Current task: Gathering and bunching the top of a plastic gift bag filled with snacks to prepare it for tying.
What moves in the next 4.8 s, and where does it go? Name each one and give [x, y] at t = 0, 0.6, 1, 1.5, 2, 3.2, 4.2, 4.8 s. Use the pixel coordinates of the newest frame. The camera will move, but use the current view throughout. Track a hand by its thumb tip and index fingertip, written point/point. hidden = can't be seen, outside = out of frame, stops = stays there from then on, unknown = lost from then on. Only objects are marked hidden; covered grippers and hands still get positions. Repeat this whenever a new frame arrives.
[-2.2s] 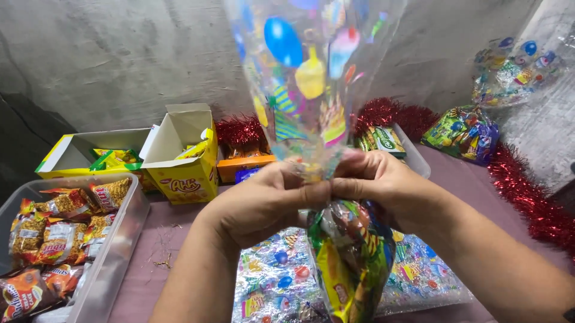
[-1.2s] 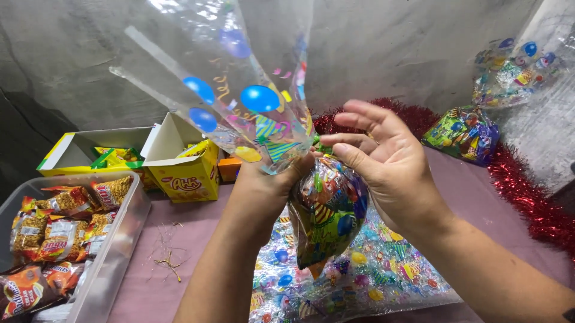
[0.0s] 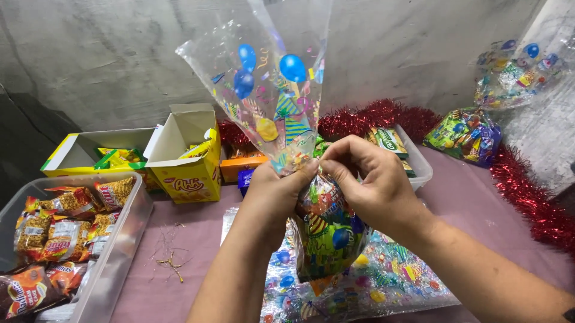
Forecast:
balloon-print gift bag filled with snacks: [323, 206] [316, 217] [316, 219] [312, 224] [308, 224] [312, 225] [320, 205] [322, 203]
gold twist tie: [320, 168] [312, 175] [320, 176] [317, 186] [322, 186] [316, 187] hidden hidden
left hand: [317, 163]/[316, 157] [323, 165]/[315, 168] [325, 162]/[317, 169] [320, 168]/[305, 170] [321, 174]/[312, 168] [319, 172]/[304, 172] [293, 129]/[276, 147] [280, 153]/[259, 129]
right hand: [323, 161]/[323, 167] [326, 165]/[311, 162] [326, 167]/[325, 174] [322, 191]/[320, 183] [327, 188]/[329, 200] [325, 186]/[318, 174] [323, 229]/[318, 186] [330, 224]/[328, 182]

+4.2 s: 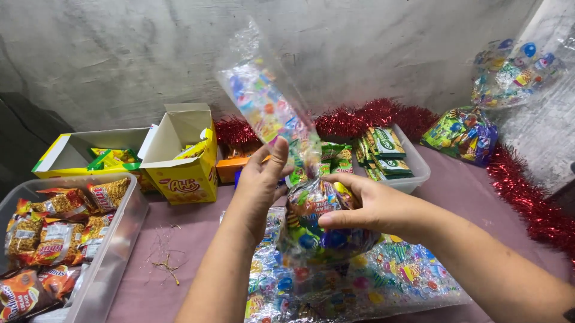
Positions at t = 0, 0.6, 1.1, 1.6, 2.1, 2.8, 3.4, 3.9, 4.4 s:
balloon-print gift bag filled with snacks: [316, 206] [319, 204] [315, 208] [317, 213] [322, 209] [324, 211] [334, 204] [339, 214] [330, 214]
left hand: [289, 130]/[271, 148] [276, 154]/[254, 129] [319, 109]/[271, 131] [296, 188]/[296, 162] [309, 158]/[300, 151] [298, 129]/[291, 137] [305, 154]/[301, 155] [299, 151]/[309, 172] [284, 143]/[289, 156]
right hand: [320, 230]/[315, 186] [327, 225]/[325, 182] [319, 241]/[315, 190] [344, 219]/[325, 182] [354, 158]/[351, 155] [374, 106]/[382, 105] [357, 143]/[345, 163] [363, 157]/[355, 165] [356, 146]/[343, 163]

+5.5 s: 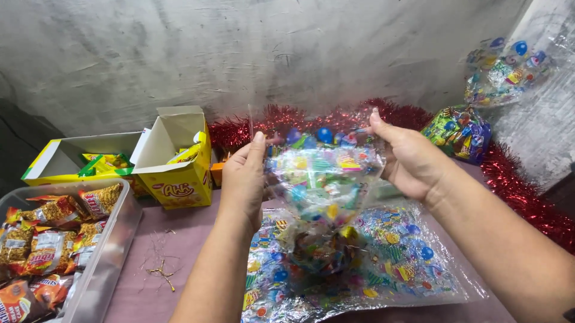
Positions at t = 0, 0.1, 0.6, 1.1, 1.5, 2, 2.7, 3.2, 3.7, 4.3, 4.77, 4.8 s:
balloon-print gift bag filled with snacks: [323, 229] [323, 228] [321, 223] [324, 221] [323, 216] [326, 219] [325, 220] [325, 207] [328, 203] [326, 201] [318, 201] [318, 201]
left hand: [264, 133]/[280, 142] [264, 134]/[277, 143] [275, 142]/[278, 158] [318, 173]/[294, 158] [308, 154]/[301, 141] [334, 195]/[314, 177] [331, 194]/[323, 191] [335, 220]/[306, 193] [341, 218]/[307, 179] [320, 215]/[293, 185] [307, 208]/[289, 188] [306, 208]/[288, 190]
right hand: [375, 119]/[368, 135] [375, 116]/[368, 131] [350, 180]/[337, 180] [336, 174]/[340, 154] [343, 153]/[339, 152] [350, 148]/[351, 146] [332, 186]/[337, 175] [341, 168]/[340, 177] [341, 193]/[332, 171] [334, 196]/[327, 173] [326, 175]/[313, 187] [326, 176]/[313, 189]

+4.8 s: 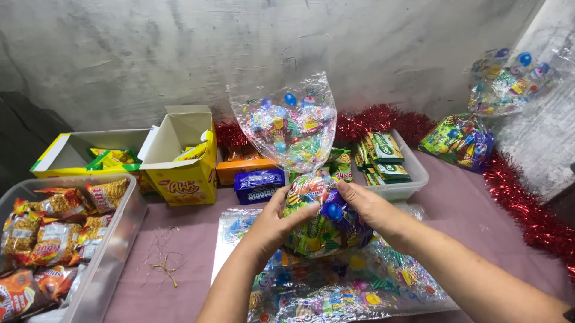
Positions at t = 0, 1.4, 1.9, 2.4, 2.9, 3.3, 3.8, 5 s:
balloon-print gift bag filled with snacks: [322, 202] [320, 232] [315, 228] [315, 229] [316, 229] [316, 229] [315, 231] [339, 204]
left hand: [310, 208]/[292, 190] [314, 192]/[296, 189] [273, 151]/[279, 152] [259, 132]/[268, 139] [261, 109]/[262, 111] [253, 114]/[254, 113] [255, 107]/[257, 101] [346, 202]/[303, 165]
right hand: [331, 176]/[317, 190] [332, 179]/[337, 179] [334, 160]/[335, 157] [356, 111]/[344, 133] [361, 92]/[354, 104] [368, 92]/[371, 96] [327, 189]/[332, 179] [346, 209]/[337, 167]

